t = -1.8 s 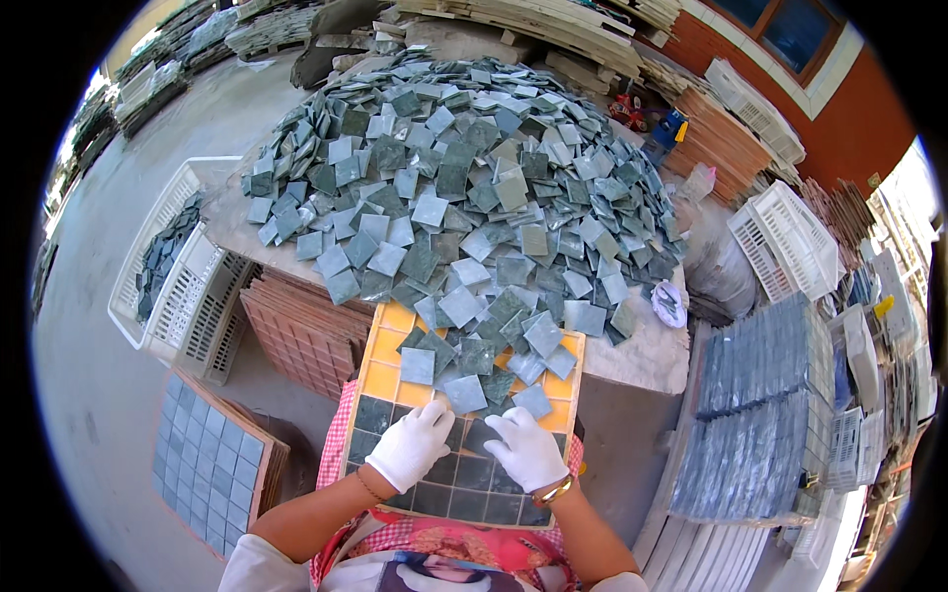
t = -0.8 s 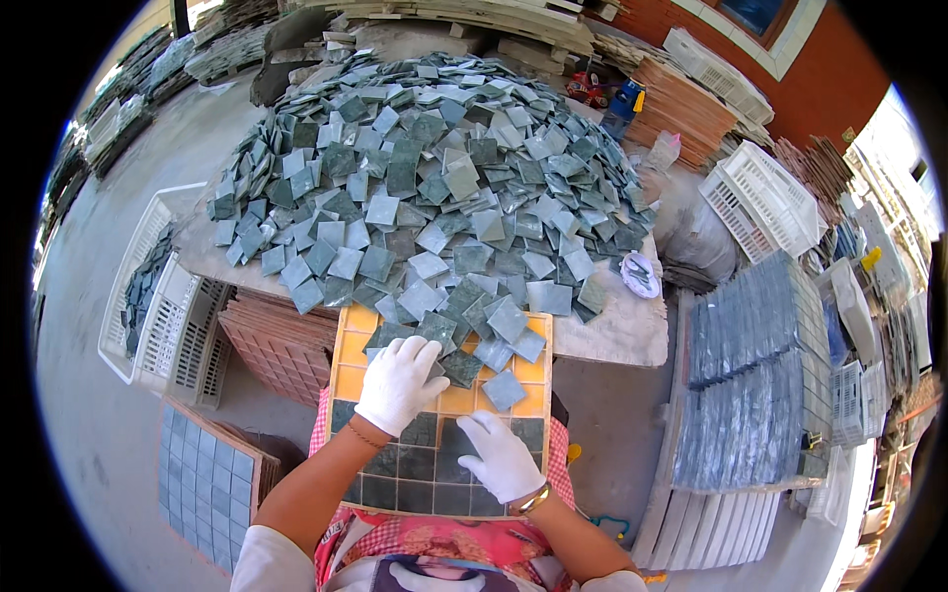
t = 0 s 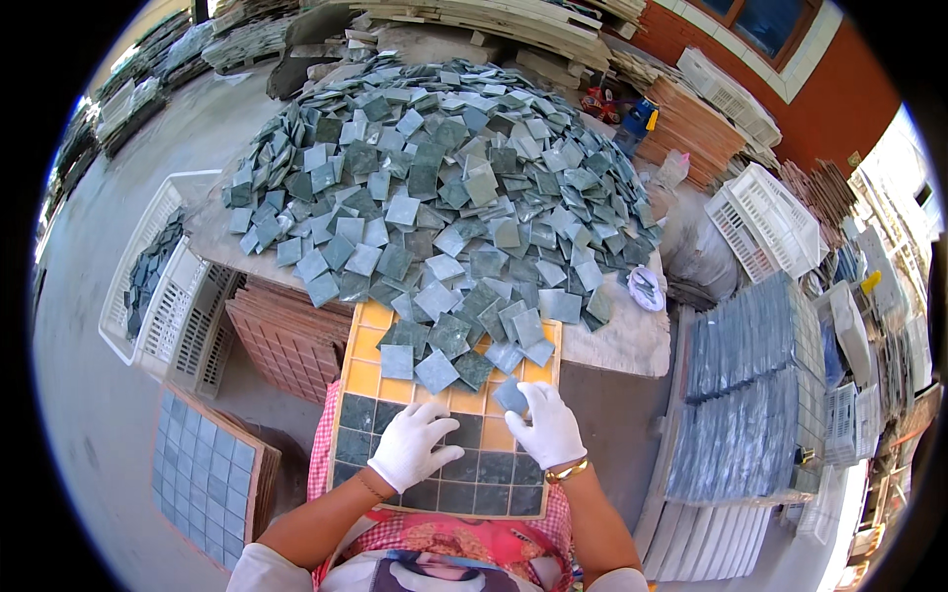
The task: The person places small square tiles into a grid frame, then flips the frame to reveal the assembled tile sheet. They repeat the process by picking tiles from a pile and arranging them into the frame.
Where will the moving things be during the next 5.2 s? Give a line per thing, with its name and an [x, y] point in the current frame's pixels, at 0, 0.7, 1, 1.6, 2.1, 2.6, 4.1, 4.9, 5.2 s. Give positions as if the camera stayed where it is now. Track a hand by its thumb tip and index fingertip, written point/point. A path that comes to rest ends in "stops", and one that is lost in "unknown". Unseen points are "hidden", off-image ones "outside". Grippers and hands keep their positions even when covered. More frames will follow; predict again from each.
blue-gray square tile: [511, 395] [500, 431] [498, 432] [496, 434] [496, 434] [496, 434] hidden hidden hidden
dark green square tile: [472, 369] [472, 369] [471, 367] [535, 404] [535, 401] [534, 402] [534, 402] hidden hidden
gray-green square tile: [397, 361] [397, 361] [397, 361] [397, 361] [397, 361] [397, 361] [387, 390] [374, 393] [368, 391]
dark green square tile: hidden hidden hidden hidden [447, 343] [447, 343] [447, 343] [436, 349] [436, 375]
left hand: [456, 449]/[455, 426] [482, 475]/[489, 432] [481, 485]/[494, 450] [467, 404]/[471, 373] [500, 422]/[507, 389] [496, 412]/[501, 382] [403, 412]/[384, 370] [381, 412]/[374, 375] [376, 410]/[368, 374]
right hand: [511, 412]/[523, 388] [495, 443]/[496, 435] [471, 382]/[480, 365] [536, 424]/[538, 403] [537, 402]/[544, 379] [540, 360]/[548, 338] [448, 413]/[448, 387] [456, 367]/[454, 349] [453, 368]/[446, 352]

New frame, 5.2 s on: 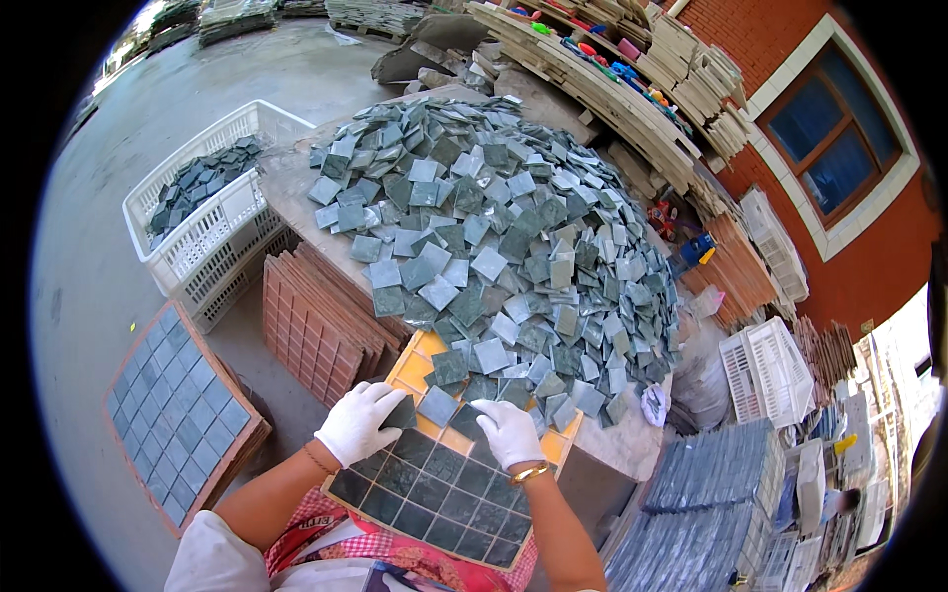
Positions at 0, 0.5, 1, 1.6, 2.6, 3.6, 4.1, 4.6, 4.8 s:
blue-gray square tile: [437, 406] [437, 406] [412, 404] [408, 409] hidden hidden hidden hidden hidden
gray-green square tile: [398, 413] [395, 416] [385, 431] [385, 431] hidden hidden hidden hidden hidden
dark green square tile: [449, 367] [449, 367] [449, 367] [449, 367] [451, 364] [446, 390] hidden hidden hidden
dark green square tile: hidden hidden [448, 406] [433, 419] [431, 420] [431, 420] hidden hidden hidden
dark green square tile: hidden hidden hidden hidden hidden hidden [509, 393] [504, 428] [489, 421]
left hand: [396, 431]/[403, 397] [391, 433]/[399, 397] [383, 386]/[392, 378] [400, 407]/[404, 391] [407, 437]/[411, 411] [410, 389]/[431, 361] [454, 424]/[470, 391] [458, 406]/[471, 387] [459, 406]/[478, 383]
right hand: [479, 420]/[476, 403] [456, 432]/[464, 407] [458, 404]/[456, 388] [437, 433]/[445, 404] [441, 377]/[467, 352] [459, 399]/[469, 377] [498, 408]/[521, 373] [487, 441]/[507, 406] [480, 437]/[496, 412]

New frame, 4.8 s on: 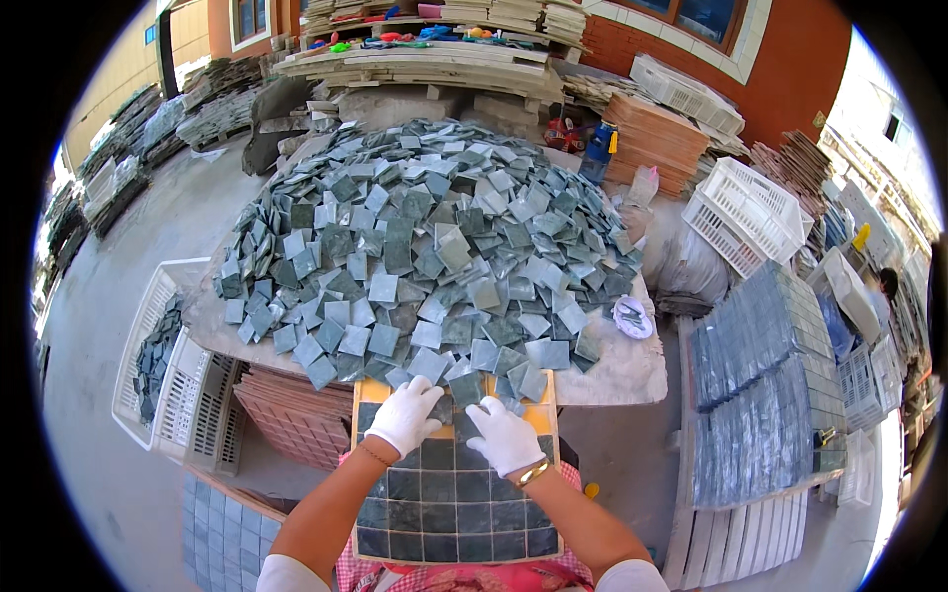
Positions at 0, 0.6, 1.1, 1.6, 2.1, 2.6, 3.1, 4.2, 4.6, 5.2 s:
gray-green square tile: hidden hidden hidden hidden hidden [508, 459] [494, 491] stops
light gray square tile: hidden hidden hidden hidden hidden [484, 463] [480, 484] stops
dark green square tile: hidden hidden hidden hidden hidden hidden [468, 421] [404, 439] [398, 444] hidden
left hand: [435, 426]/[439, 397] [461, 454]/[464, 426] [470, 438]/[469, 425] [454, 455]/[456, 435] [504, 498]/[492, 453] [453, 453]/[443, 415] [466, 436]/[465, 406] [399, 447]/[387, 425] [404, 455]/[392, 433] [273, 407]/[274, 393]
right hand: [468, 444]/[470, 414] [505, 421]/[518, 402] [513, 429]/[523, 399] [478, 420]/[478, 407] [473, 403]/[469, 373] [506, 484]/[508, 469] [514, 436]/[524, 404] [523, 475]/[528, 459] [520, 480]/[523, 463] [503, 505]/[505, 467]

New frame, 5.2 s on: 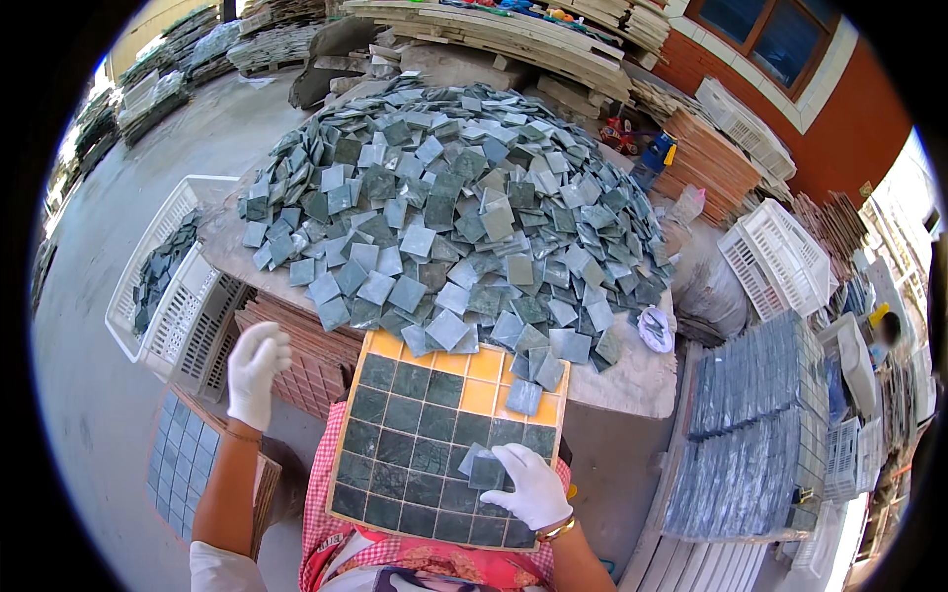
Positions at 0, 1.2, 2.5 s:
light blue-gray square tile: [523, 397] [500, 401] [477, 401]
left hand: [269, 342]/[273, 327] [479, 456]/[479, 404] [456, 461]/[443, 410]
right hand: [487, 490]/[498, 451] [499, 391]/[491, 371] [473, 412]/[484, 397]

